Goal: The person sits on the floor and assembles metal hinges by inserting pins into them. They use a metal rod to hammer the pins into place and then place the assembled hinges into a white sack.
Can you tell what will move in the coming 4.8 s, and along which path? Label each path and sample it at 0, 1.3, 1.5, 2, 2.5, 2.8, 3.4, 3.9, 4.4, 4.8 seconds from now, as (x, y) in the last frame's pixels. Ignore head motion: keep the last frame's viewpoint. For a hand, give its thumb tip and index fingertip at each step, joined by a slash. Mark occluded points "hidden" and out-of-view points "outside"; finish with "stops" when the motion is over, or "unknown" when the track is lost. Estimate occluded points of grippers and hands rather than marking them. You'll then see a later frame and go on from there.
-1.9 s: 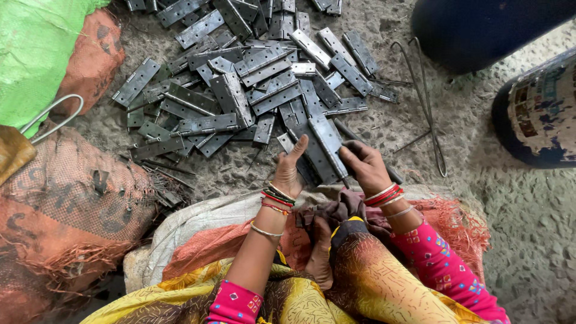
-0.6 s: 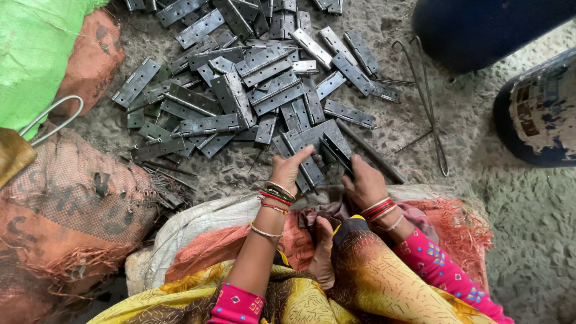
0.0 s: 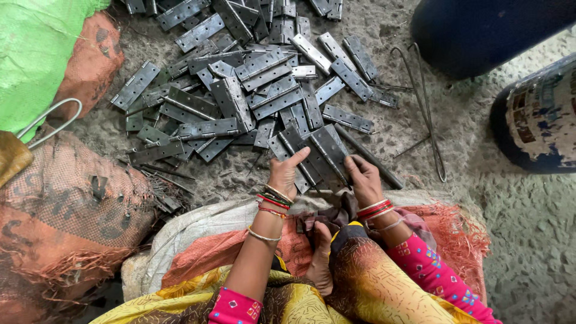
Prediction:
first stack of steel hinges: (295, 159) (301, 164) (295, 152) (293, 145) (313, 154) (297, 150) (291, 156) (309, 152) (297, 153) (296, 151)
steel hinge: (347, 119) (358, 118) (324, 145) (319, 139) (331, 143) (327, 146) (331, 141) (321, 145) hidden hidden
steel hinge: (311, 110) (311, 110) (311, 110) (311, 110) (311, 110) (311, 110) (311, 110) (311, 110) (311, 110) (328, 94)
left hand: (306, 148)/(302, 141) (301, 151)/(298, 151) (295, 139)/(291, 139) (298, 130)/(291, 136) (322, 140)/(322, 136) (313, 145)/(307, 131) (307, 141)/(301, 132) (296, 138)/(307, 137) (300, 139)/(293, 132) (294, 137)/(290, 132)
right hand: (348, 157)/(342, 156) (362, 138)/(365, 121) (336, 161)/(336, 133) (325, 155)/(334, 134) (336, 163)/(335, 159) (325, 167)/(326, 159) (325, 163)/(337, 149) (329, 144)/(333, 139) (324, 113)/(339, 109) (325, 99)/(330, 99)

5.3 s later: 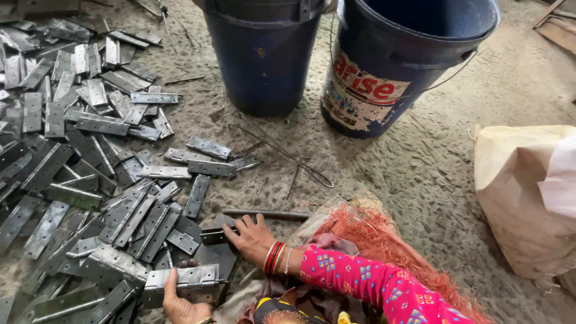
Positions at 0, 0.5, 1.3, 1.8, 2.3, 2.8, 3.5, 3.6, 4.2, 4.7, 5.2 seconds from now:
first stack of steel hinges: (183, 285) (189, 283) (191, 279) (189, 268) (197, 258) (207, 259) (203, 257) (202, 256) (201, 252) stops
metal hammering rod: (265, 214) (265, 214) (265, 216) (252, 220) (239, 164) (202, 249) (189, 202) (232, 164) (233, 167) (213, 201) (208, 206)
left hand: (172, 272)/(178, 265) (198, 278)/(185, 265) (186, 267)/(189, 257) (212, 255)/(180, 259) (213, 251)/(189, 252) (219, 251)/(195, 250) (213, 251)/(192, 251) (214, 251)/(191, 251) (213, 248)/(192, 249) stops
right hand: (240, 245)/(224, 226) (230, 243)/(229, 234) (238, 238)/(243, 224) (270, 223)/(269, 211) (269, 201)/(264, 196) (238, 253)/(230, 241) (236, 246)/(224, 229) (240, 245)/(226, 226) (241, 246)/(227, 229) (245, 246)/(233, 227) (247, 238)/(233, 224)

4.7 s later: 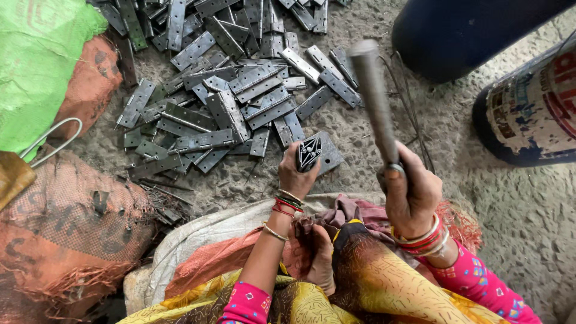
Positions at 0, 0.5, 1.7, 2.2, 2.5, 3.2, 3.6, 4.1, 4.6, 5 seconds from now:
first stack of steel hinges: (309, 153) (309, 154) (305, 151) (312, 150) (291, 156) (298, 158) (292, 153) (331, 165) outside hidden
metal hammering rod: (378, 112) (363, 115) (378, 115) (356, 119) (312, 152) (343, 142) (358, 152) (367, 146) stops
left hand: (317, 157)/(303, 143) (318, 158)/(305, 145) (317, 156)/(305, 146) (322, 155)/(311, 144) (309, 161)/(289, 149) (315, 162)/(301, 150) (311, 155)/(302, 150) (321, 153)/(334, 150) (292, 133)/(298, 126) (286, 131)/(287, 127)
right hand: (381, 169)/(381, 146) (380, 165)/(376, 145) (374, 170)/(371, 147) (369, 173)/(373, 152) (341, 184)/(344, 173) (357, 168)/(359, 163) (359, 171)/(369, 157) (343, 181)/(330, 170) outside (343, 140)/(342, 139)

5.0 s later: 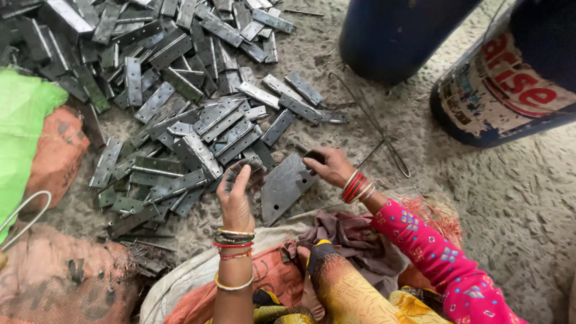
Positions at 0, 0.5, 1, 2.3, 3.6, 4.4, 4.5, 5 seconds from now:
steel hinge: (300, 109) (293, 106) (293, 154) hidden hidden hidden hidden hidden
steel hinge: (331, 116) (331, 116) (331, 116) (315, 120) (279, 178) hidden hidden hidden
steel hinge: (304, 88) (304, 88) (304, 88) (304, 88) (304, 88) (300, 88) (298, 91) (305, 102)
left hand: (245, 168)/(246, 163) (241, 169)/(243, 164) (252, 169)/(252, 165) (239, 176)/(248, 171) (255, 180)/(249, 176) (258, 182)/(258, 177) stops
right hand: (306, 160)/(305, 159) (303, 122)/(309, 108) (304, 171)/(310, 160) (328, 131)/(329, 114) (287, 186)/(289, 189) (308, 105)/(317, 93) (309, 105)/(315, 95) (306, 114)/(316, 113)

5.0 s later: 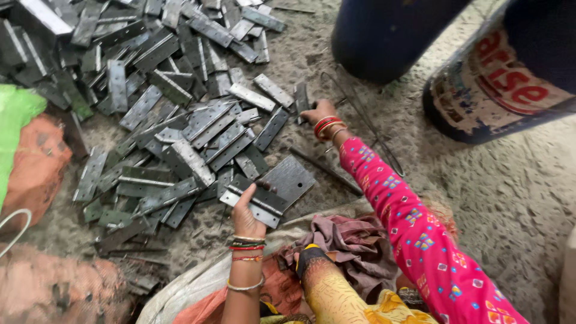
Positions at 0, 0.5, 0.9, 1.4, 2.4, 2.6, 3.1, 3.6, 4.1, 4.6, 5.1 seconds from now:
second stack of steel hinges: (254, 202) (252, 202) (253, 205) (239, 199) (205, 211) (192, 225) (194, 235) (193, 235) (191, 228) stops
steel hinge: (301, 101) (383, 165) outside hidden hidden hidden hidden hidden hidden hidden hidden
steel hinge: (231, 149) (231, 149) (231, 149) (231, 149) (231, 149) (231, 149) (231, 149) (216, 149) (195, 217) hidden hidden
left hand: (253, 187)/(254, 183) (246, 186)/(250, 183) (248, 188)/(258, 186) (242, 186)/(255, 183) (197, 191)/(205, 186) (182, 205)/(187, 200) (184, 219)/(183, 214) (186, 221)/(188, 215) (185, 218)/(187, 210) (178, 221)/(183, 213) (188, 222)/(190, 214)
right hand: (303, 113)/(313, 111) (389, 173)/(387, 175) outside outside (472, 232)/(465, 219) (354, 195)/(361, 179) (258, 136)/(263, 123) (234, 158)/(234, 153) (236, 160)/(247, 158) (244, 156)/(249, 156) (224, 183)/(232, 174)

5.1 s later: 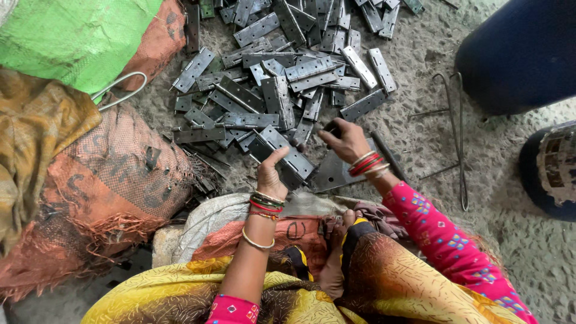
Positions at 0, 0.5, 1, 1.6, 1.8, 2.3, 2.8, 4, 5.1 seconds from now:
metal hammering rod: (389, 157) (389, 157) (389, 157) (389, 157) (389, 157) (389, 157) (389, 157) (390, 158) (569, 122)
second stack of steel hinges: (281, 157) (272, 160) (286, 162) (291, 162) (295, 163) (291, 162) (291, 163) (282, 164) (282, 164)
steel hinge: (313, 105) (310, 118) (304, 151) (308, 155) (312, 158) (361, 127) (359, 139) (359, 158) (359, 154)
left hand: (285, 149)/(286, 144) (273, 149)/(268, 145) (291, 144)/(289, 142) (299, 149)/(291, 144) (303, 146)/(297, 146) (298, 152)/(295, 150) (297, 154)/(295, 150) (287, 154)/(285, 150) (286, 152)/(284, 150)
right hand: (322, 132)/(329, 129) (306, 133)/(325, 118) (320, 165)/(315, 144) (318, 171)/(319, 163) (322, 175)/(322, 178) (354, 154)/(356, 141) (353, 156)/(349, 158) (362, 176)/(378, 159) (537, 149)/(526, 147)

